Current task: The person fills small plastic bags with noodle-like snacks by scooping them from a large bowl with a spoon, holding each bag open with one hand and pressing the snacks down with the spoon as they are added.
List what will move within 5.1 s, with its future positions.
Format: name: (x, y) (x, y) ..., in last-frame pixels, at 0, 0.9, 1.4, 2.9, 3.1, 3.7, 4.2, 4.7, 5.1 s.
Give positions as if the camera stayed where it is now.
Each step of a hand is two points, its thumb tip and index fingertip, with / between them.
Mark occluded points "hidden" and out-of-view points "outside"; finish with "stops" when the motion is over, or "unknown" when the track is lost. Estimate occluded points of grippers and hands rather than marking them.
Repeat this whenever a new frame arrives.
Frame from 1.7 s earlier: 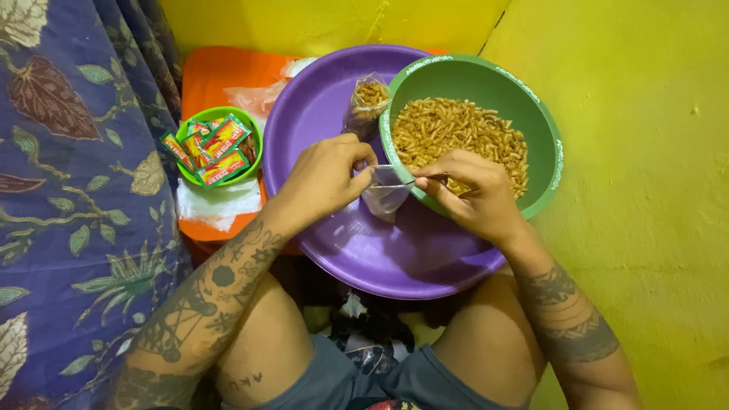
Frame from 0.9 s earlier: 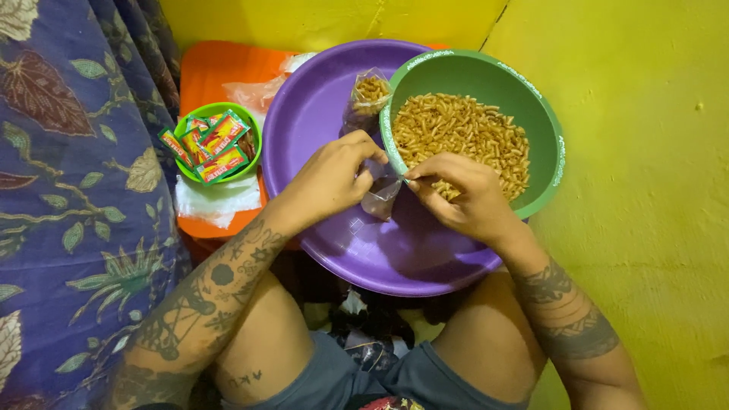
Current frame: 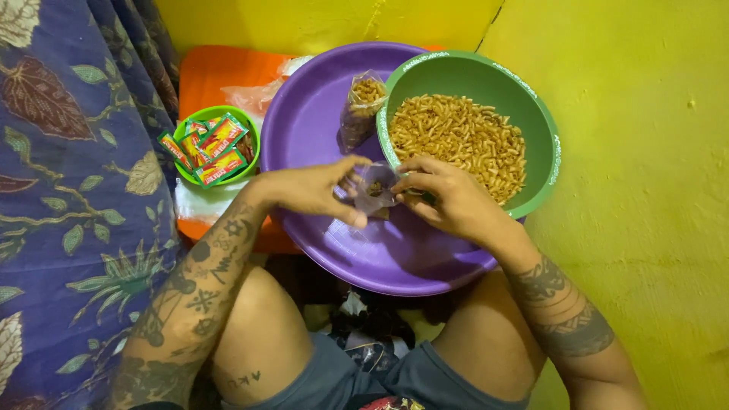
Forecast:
small clear plastic bag: (375, 191) (379, 192) (390, 191) (396, 212) (397, 214) (390, 196) (394, 201) (364, 156) (332, 127)
metal spoon: (394, 192) (393, 193) (410, 179) (433, 143) (437, 143) (413, 166) (419, 173) (504, 110) (488, 126)
left hand: (361, 229)/(365, 166) (374, 234)/(386, 181) (382, 223)/(392, 198) (393, 254)/(403, 231) (384, 267)/(400, 238) (392, 243)/(406, 206) (387, 258)/(402, 222) (382, 202)/(389, 172) (365, 167)/(361, 136)
right hand: (404, 200)/(399, 192) (401, 198)/(398, 196) (422, 181)/(417, 175) (413, 176)/(413, 156) (417, 173)/(419, 157) (406, 191)/(402, 179) (410, 190)/(409, 194) (531, 99)/(510, 101) (494, 120)/(487, 121)

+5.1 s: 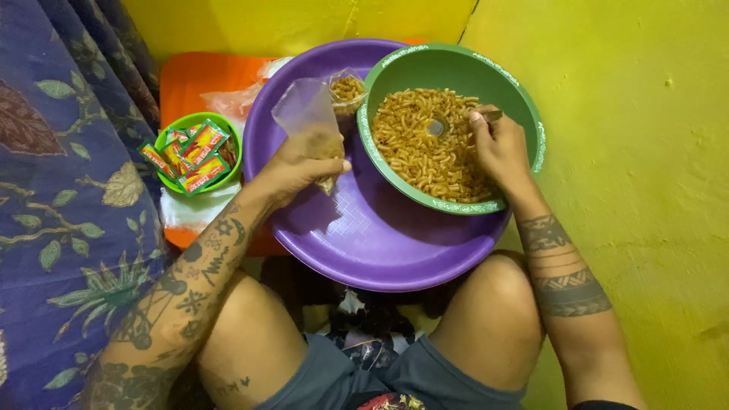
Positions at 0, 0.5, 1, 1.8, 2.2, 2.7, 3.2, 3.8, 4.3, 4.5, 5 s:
small clear plastic bag: (312, 131) (340, 152) (356, 168) (373, 180) (383, 188) (383, 166) (365, 154) stops
metal spoon: (468, 121) (486, 118) (459, 131) (398, 172) (413, 166) (418, 157) (411, 162) (411, 162) (404, 168) (404, 170) (418, 165)
left hand: (347, 169)/(342, 139) (341, 189)/(334, 167) (346, 202)/(342, 178) (367, 211)/(367, 183) (383, 229)/(382, 191) (392, 228)/(386, 169) (367, 188)/(364, 152) (367, 200)/(373, 163) (365, 199)/(370, 166) stops
right hand: (473, 115)/(467, 117) (506, 103)/(493, 113) (480, 109)/(461, 124) (401, 164)/(381, 161) (418, 159)/(403, 166) (421, 147)/(402, 151) (421, 165)/(395, 142) (411, 166)/(396, 155) (403, 174)/(392, 166) (403, 174)/(394, 167) (415, 171)/(402, 162)

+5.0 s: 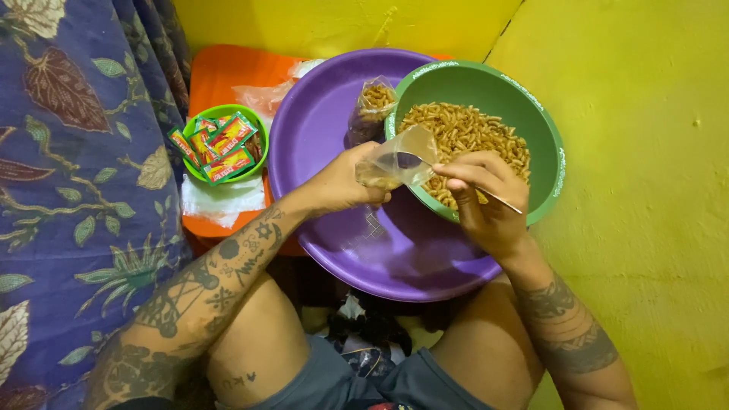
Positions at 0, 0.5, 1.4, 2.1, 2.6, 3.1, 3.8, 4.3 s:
small clear plastic bag: (395, 161) (393, 155) (391, 155) (404, 169) (405, 172) (394, 166) (393, 179) (391, 176)
metal spoon: (451, 173) (524, 135) (491, 139) (500, 148) (453, 173) (429, 177) (417, 191) (424, 184)
left hand: (388, 196)/(394, 164) (387, 193)/(387, 148) (383, 193)/(384, 156) (392, 202)/(395, 168) (399, 209)/(405, 171) (387, 202)/(390, 167) (387, 206)/(395, 172) (388, 203)/(394, 172)
right hand: (448, 178)/(435, 168) (542, 129)/(513, 126) (498, 130)/(482, 140) (510, 130)/(487, 146) (450, 171)/(444, 169) (436, 179)/(430, 178) (419, 191)/(412, 189) (425, 184)/(412, 177)

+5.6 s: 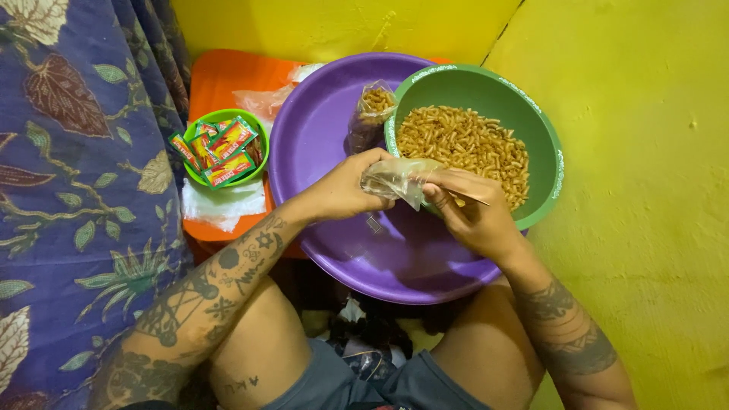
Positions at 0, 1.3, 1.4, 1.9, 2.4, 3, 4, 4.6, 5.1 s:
small clear plastic bag: (395, 180) (395, 178) (395, 178) (395, 174) (396, 176) (392, 162) (408, 163) (377, 136) (386, 141)
metal spoon: (431, 186) (430, 186) (431, 186) (431, 187) (430, 186) (500, 155) (493, 166) (509, 142) (499, 146)
left hand: (394, 207)/(398, 173) (392, 204)/(398, 173) (391, 204)/(397, 173) (393, 200)/(391, 171) (391, 203)/(392, 175) (385, 190)/(386, 158) (403, 198)/(400, 167) (392, 167)/(384, 144) (394, 192)/(389, 150)
right hand: (428, 188)/(416, 183) (423, 187)/(416, 181) (427, 184)/(419, 179) (426, 186)/(415, 183) (425, 187)/(416, 182) (510, 172)/(486, 149) (475, 179)/(463, 169) (514, 131)/(500, 136) (506, 137)/(489, 153)

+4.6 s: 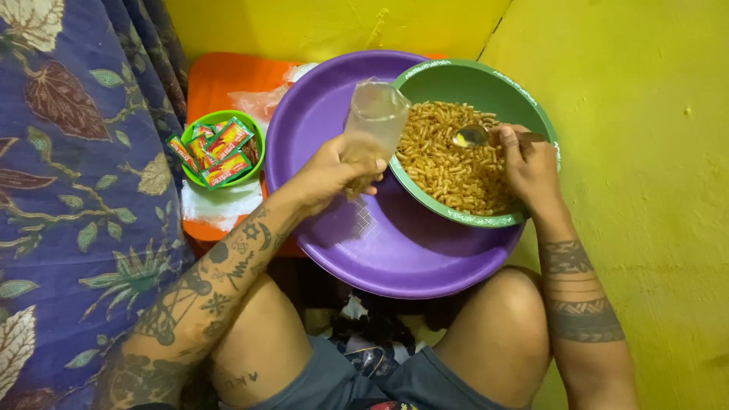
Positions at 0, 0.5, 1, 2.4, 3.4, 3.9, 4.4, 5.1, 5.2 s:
small clear plastic bag: (369, 134) (378, 140) (388, 148) (389, 179) (384, 186) stops
metal spoon: (501, 137) (492, 142) (523, 134) (424, 183) (417, 191) stops
left hand: (385, 165)/(377, 142) (387, 189)/(382, 148) (384, 194)/(378, 154) (377, 200)/(383, 175) (372, 202)/(382, 176) (374, 202)/(385, 174) (375, 206)/(385, 174) (378, 204)/(386, 172) (377, 200)/(386, 170)
right hand: (505, 126)/(492, 131) (498, 132)/(482, 149) (535, 118)/(515, 134) (425, 185)/(413, 182) (412, 194)/(397, 184) (410, 193)/(395, 186) (407, 195)/(396, 190) (404, 198)/(399, 195) (409, 194)/(402, 193)

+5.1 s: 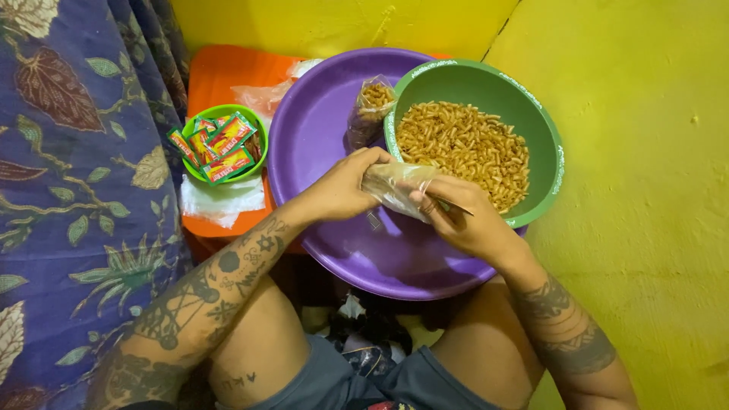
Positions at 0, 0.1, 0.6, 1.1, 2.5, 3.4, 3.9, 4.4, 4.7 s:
small clear plastic bag: (395, 186) (395, 185) (394, 184) (395, 184) (396, 182) (359, 124) (380, 133) (402, 172) (411, 181)
metal spoon: (424, 191) (424, 192) (424, 191) (426, 190) (445, 181) (495, 131) (498, 138) (536, 135) (501, 145)
left hand: (383, 201)/(392, 169) (382, 197)/(392, 168) (384, 199)/(392, 167) (383, 199)/(391, 168) (387, 206)/(392, 178) (364, 124)/(377, 128) (387, 182)/(388, 152) (377, 212)/(389, 191) (387, 220)/(399, 196)
right hand: (411, 196)/(406, 193) (416, 192)/(409, 192) (417, 194)/(410, 189) (420, 192)/(414, 188) (436, 184)/(423, 175) (498, 127)/(485, 123) (504, 129)/(485, 140) (548, 120)/(515, 136) (504, 131)/(476, 150)

